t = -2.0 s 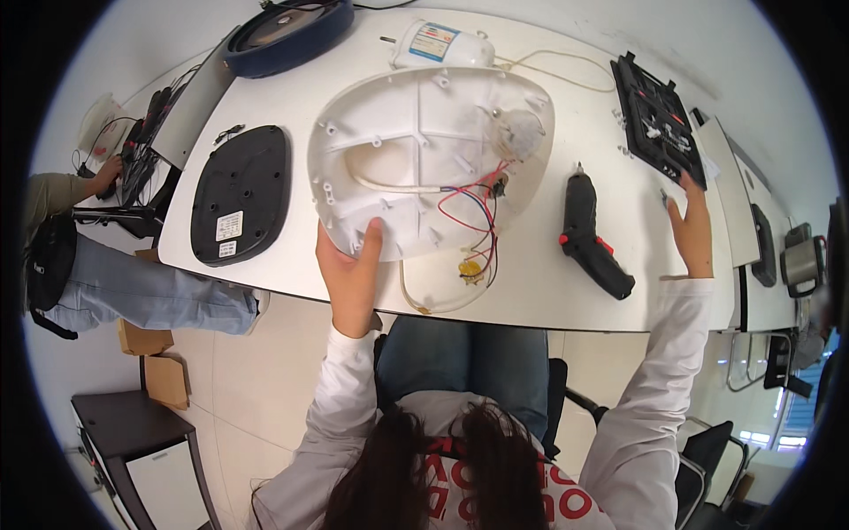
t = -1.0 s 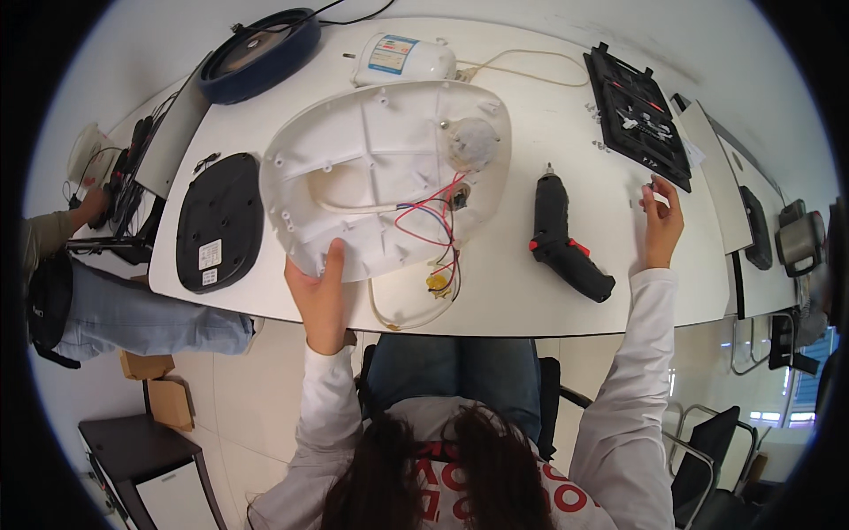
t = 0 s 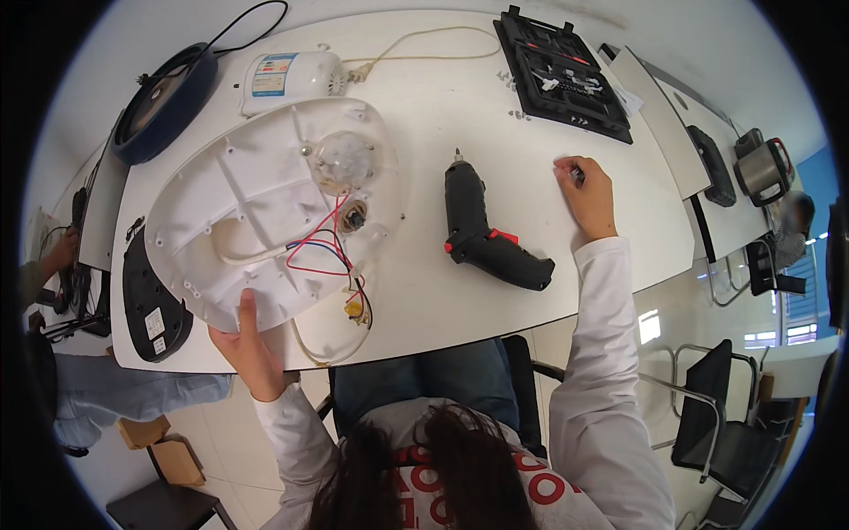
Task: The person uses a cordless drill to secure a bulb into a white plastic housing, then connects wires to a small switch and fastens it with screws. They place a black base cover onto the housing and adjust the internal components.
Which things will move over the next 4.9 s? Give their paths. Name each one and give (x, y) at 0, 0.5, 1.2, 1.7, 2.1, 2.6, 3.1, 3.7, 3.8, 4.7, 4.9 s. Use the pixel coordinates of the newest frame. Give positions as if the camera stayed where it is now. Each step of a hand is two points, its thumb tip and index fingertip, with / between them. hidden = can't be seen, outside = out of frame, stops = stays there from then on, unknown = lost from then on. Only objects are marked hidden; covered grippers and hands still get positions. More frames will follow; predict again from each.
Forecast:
small dark gray switch piece: (577, 175) (593, 162) (468, 303) (442, 321) (414, 279) (364, 224) (356, 223) (357, 224) (358, 224) (357, 214) (357, 212)
tiny metal spring: (556, 166) (573, 151) (412, 317) (410, 321) hidden hidden hidden hidden hidden hidden hidden
left hand: (245, 292)/(228, 276) (250, 287)/(229, 272) (375, 354)/(368, 338) (396, 328)/(398, 318) (332, 295)/(334, 286) (353, 305)/(354, 300) (359, 315)/(361, 313) stops
right hand: (561, 170)/(562, 161) (577, 151)/(574, 149) (420, 302)/(428, 299) (440, 317)/(420, 301) (410, 291)/(401, 265) (366, 231)/(375, 213) (360, 222)/(372, 212) (367, 221)/(378, 211) (367, 221)/(377, 209) (364, 208)/(373, 183) (364, 208)/(372, 183)

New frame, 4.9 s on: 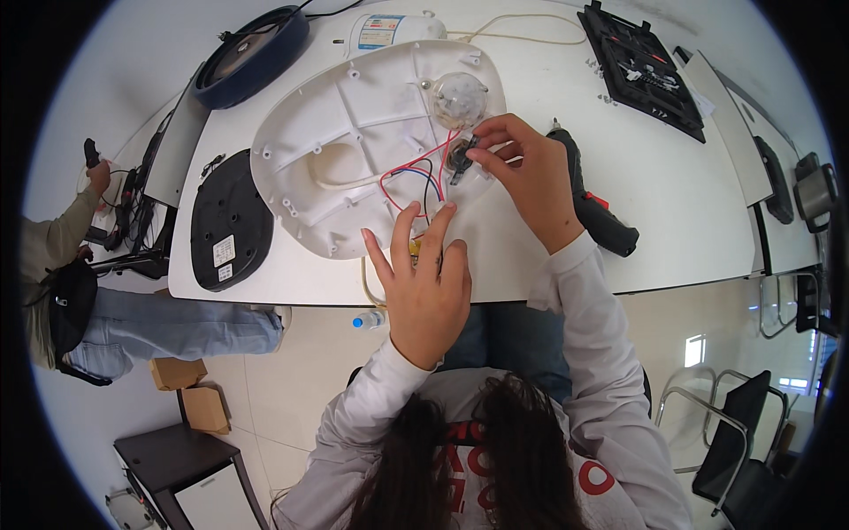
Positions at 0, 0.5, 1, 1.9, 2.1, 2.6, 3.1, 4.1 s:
small dark gray switch piece: (462, 160) (462, 159) (461, 162) (478, 182) (503, 229) (497, 268) (490, 273) (531, 278)
tiny metal spring: hidden hidden hidden hidden (465, 255) (465, 283) (453, 290) (478, 283)
left hand: (451, 262)/(455, 253) (452, 263)/(457, 253) (452, 263)/(457, 254) (454, 262)/(459, 253) (454, 264)/(453, 254) (464, 291)/(450, 278) (455, 301)/(438, 291) (471, 291)/(459, 279)
right hand: (470, 155)/(479, 134) (471, 153)/(479, 134) (477, 152)/(481, 141) (506, 177)/(506, 167) (531, 219)/(536, 208) (529, 253)/(534, 240) (526, 268)/(530, 251) (533, 254)/(512, 247)

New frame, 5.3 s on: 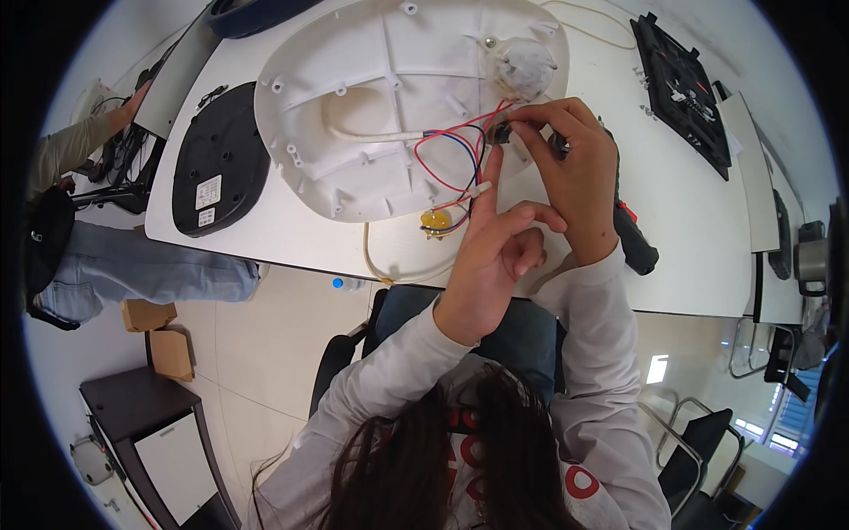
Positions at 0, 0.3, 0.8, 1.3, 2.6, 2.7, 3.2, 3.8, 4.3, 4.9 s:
small dark gray switch piece: (557, 143) (553, 148) (555, 157) (556, 156) (526, 146) (532, 148) (533, 154) (527, 165) (523, 170) (586, 167)
left hand: (520, 210)/(500, 155) (521, 205)/(497, 156) (519, 206)/(504, 154) (516, 201)/(499, 154) (499, 190)/(503, 142) (497, 187)/(504, 141) (482, 182)/(503, 140) (486, 191)/(497, 142) (498, 195)/(488, 147) (493, 215)/(479, 160)
right hand: (518, 127)/(518, 118) (514, 129)/(512, 120) (520, 141)/(511, 123) (526, 135)/(519, 121) (549, 134)/(543, 119) (553, 135)/(545, 123) (553, 136)/(540, 122) (533, 150)/(519, 129) (529, 154)/(519, 136) (604, 140)/(570, 124)

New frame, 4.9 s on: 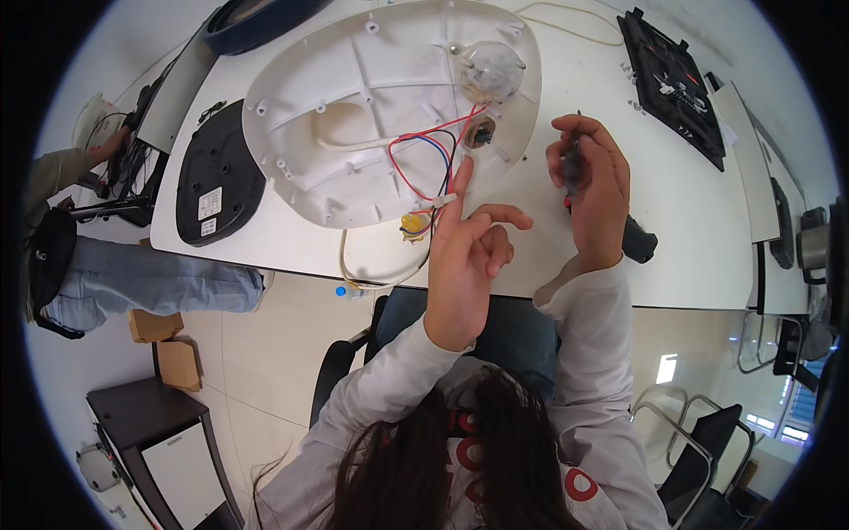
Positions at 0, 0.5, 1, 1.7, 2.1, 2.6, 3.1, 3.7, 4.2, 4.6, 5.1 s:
small dark gray switch piece: (570, 164) (524, 192) (477, 220) (476, 221) (473, 223) (466, 225) (509, 179) (493, 159) (488, 145) (488, 143) (484, 137)
left hand: (479, 216)/(466, 164) (473, 224)/(459, 173) (495, 207)/(469, 140) (491, 203)/(473, 143) (489, 203)/(472, 143) (488, 209)/(476, 167) (503, 205)/(495, 192) (485, 192)/(477, 167) (484, 196)/(469, 159) (485, 200)/(469, 157) (484, 203)/(462, 147)
right hand: (587, 136)/(552, 123) (486, 194)/(472, 178) (518, 154)/(519, 146) (507, 138)/(507, 132) (502, 139)/(501, 128) (541, 135)/(534, 113) (532, 173)/(517, 122) (516, 152)/(512, 136) (511, 136)/(509, 121) (509, 135)/(512, 120) (507, 130)/(512, 117)

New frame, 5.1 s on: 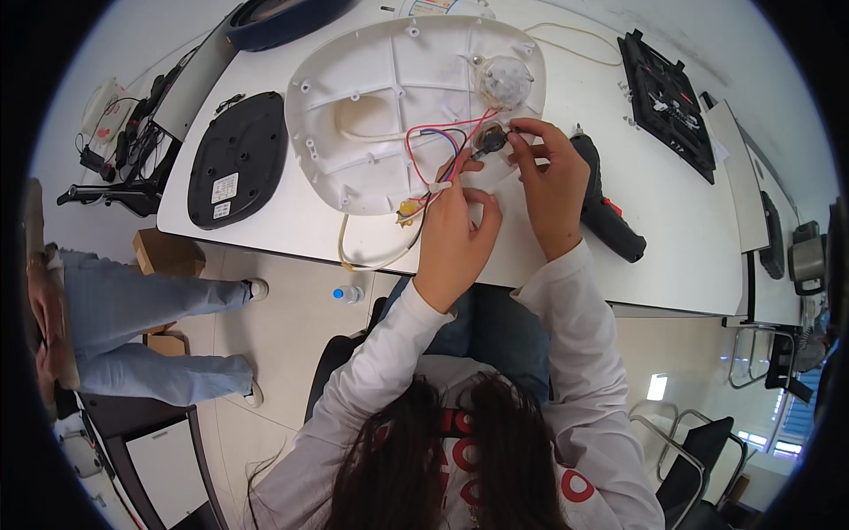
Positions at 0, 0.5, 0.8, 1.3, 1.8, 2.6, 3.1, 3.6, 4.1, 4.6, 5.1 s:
left hand: (488, 202)/(471, 150) (497, 204)/(468, 147) (491, 202)/(464, 145) (489, 210)/(474, 151) (497, 213)/(471, 150) (501, 216)/(477, 154) (473, 163)/(466, 86) (459, 141)/(477, 48) (474, 94)/(528, 16) (475, 123)/(545, 30) (473, 129)/(552, 41)
right hand: (512, 137)/(517, 126) (513, 132)/(520, 126) (515, 128)/(520, 127) (514, 126)/(516, 124) (511, 133)/(513, 116) (493, 155)/(507, 118) (488, 158)/(506, 117) (481, 156)/(495, 119) (476, 150)/(495, 117) (478, 147)/(505, 120) (474, 153)/(501, 127)

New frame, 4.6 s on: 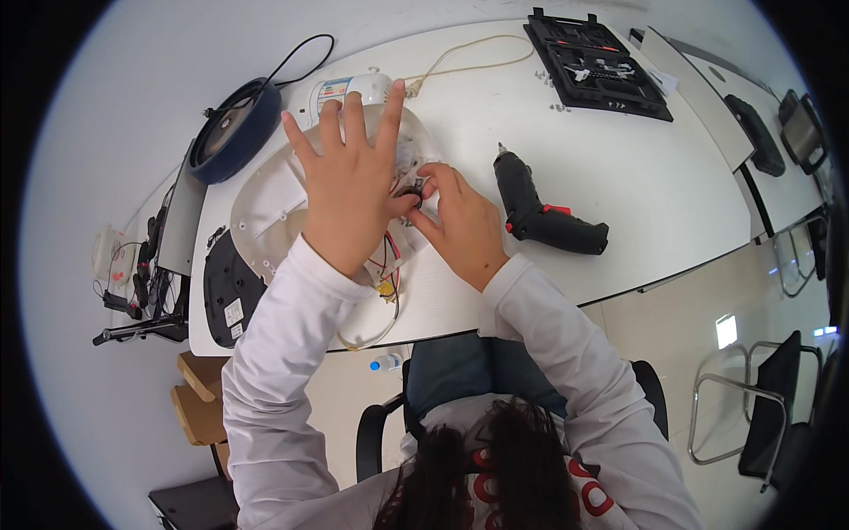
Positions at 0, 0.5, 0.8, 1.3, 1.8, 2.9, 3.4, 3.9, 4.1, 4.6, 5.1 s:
left hand: (398, 194)/(404, 87) (401, 199)/(418, 92) (403, 196)/(421, 93) (401, 204)/(417, 94) (395, 206)/(422, 100) (389, 221)/(408, 105) (384, 230)/(402, 110) stops
right hand: (412, 212)/(425, 178) (411, 219)/(423, 187) (408, 222)/(422, 185) (409, 235)/(419, 185) (411, 235)/(419, 184) (644, 127)/(643, 120) (631, 121)/(633, 119) (636, 123)/(631, 117) (634, 123)/(631, 117) stops

